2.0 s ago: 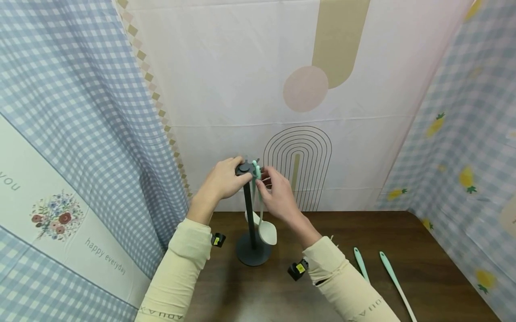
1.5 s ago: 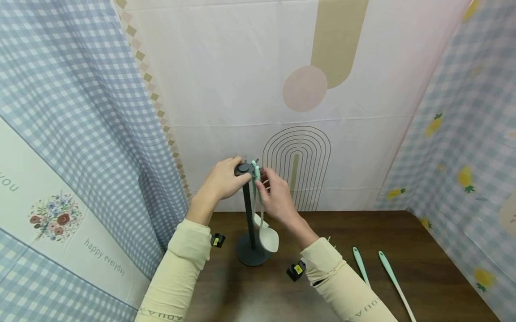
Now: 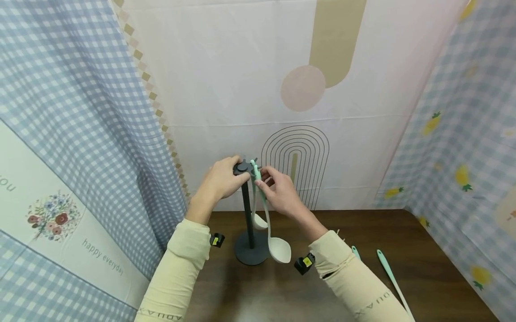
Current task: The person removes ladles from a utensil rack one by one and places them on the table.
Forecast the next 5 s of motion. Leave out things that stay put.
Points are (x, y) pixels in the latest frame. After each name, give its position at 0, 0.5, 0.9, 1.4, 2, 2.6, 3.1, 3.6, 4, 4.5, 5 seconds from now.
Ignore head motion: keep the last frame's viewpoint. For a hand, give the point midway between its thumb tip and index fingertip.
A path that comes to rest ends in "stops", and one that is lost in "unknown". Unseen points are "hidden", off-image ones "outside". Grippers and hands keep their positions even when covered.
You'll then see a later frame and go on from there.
white ladle with mint handle: (267, 216) (267, 215) (269, 213) (271, 214) (270, 214) (273, 213) (275, 213) (279, 214) stops
right hand: (258, 179) (258, 178) (260, 177) (261, 176) (262, 177) (265, 176) (266, 176) (270, 177) stops

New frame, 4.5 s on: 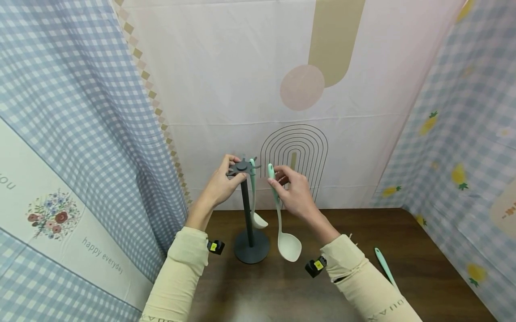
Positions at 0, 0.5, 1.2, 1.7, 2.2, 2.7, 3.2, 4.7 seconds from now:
white ladle with mint handle: (280, 214) (281, 215) (283, 218) (285, 220) (289, 221) (295, 225) (299, 228) (312, 238)
right hand: (271, 176) (272, 177) (274, 179) (277, 181) (281, 181) (285, 184) (288, 186) (300, 193)

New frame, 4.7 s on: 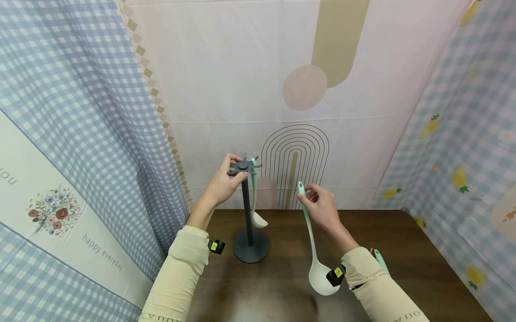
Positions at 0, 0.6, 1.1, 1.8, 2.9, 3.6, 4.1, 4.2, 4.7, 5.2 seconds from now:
white ladle with mint handle: (312, 239) (317, 246) (322, 251) (329, 260) (334, 272) (335, 278) (335, 279) (335, 279) (336, 282) (337, 285)
right hand: (301, 193) (307, 199) (313, 205) (321, 214) (326, 228) (326, 236) (327, 240) (327, 240) (327, 245) (326, 247)

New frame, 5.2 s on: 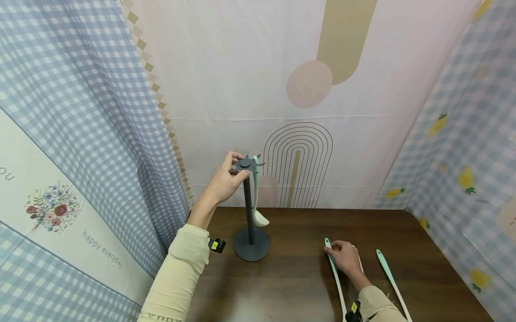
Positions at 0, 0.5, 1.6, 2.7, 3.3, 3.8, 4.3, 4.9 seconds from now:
white ladle with mint handle: (339, 285) (338, 285) (337, 284) (347, 299) stops
right hand: (328, 247) (329, 249) (330, 252) (328, 248) (322, 234) (321, 233) (318, 228) (307, 215)

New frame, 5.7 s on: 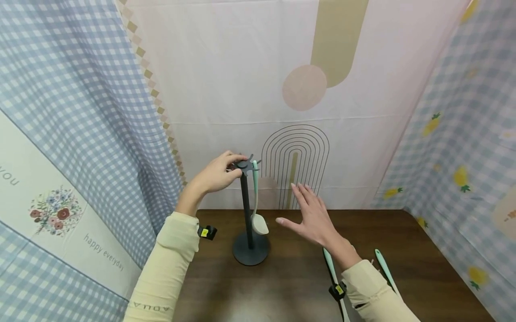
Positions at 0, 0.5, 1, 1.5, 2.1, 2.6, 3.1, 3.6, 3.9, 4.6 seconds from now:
white ladle with mint handle: (256, 198) (256, 198) (256, 198) (256, 198) (254, 201) (253, 203) (253, 207) (255, 208) (256, 209) (262, 210)
right hand: (288, 202) (280, 189) (272, 184) (268, 173) (255, 170) (251, 176) (251, 178) (253, 179) (254, 181) (259, 181)

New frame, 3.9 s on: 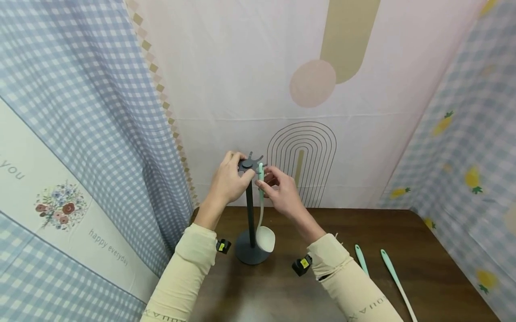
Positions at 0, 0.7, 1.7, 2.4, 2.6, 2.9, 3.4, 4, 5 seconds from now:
white ladle with mint handle: (262, 207) (267, 209) (274, 208) (277, 208) (278, 208) (280, 207) (281, 206) (285, 206) (292, 215)
right hand: (259, 179) (264, 180) (267, 177) (270, 177) (270, 177) (273, 175) (277, 174) (281, 172) (289, 177)

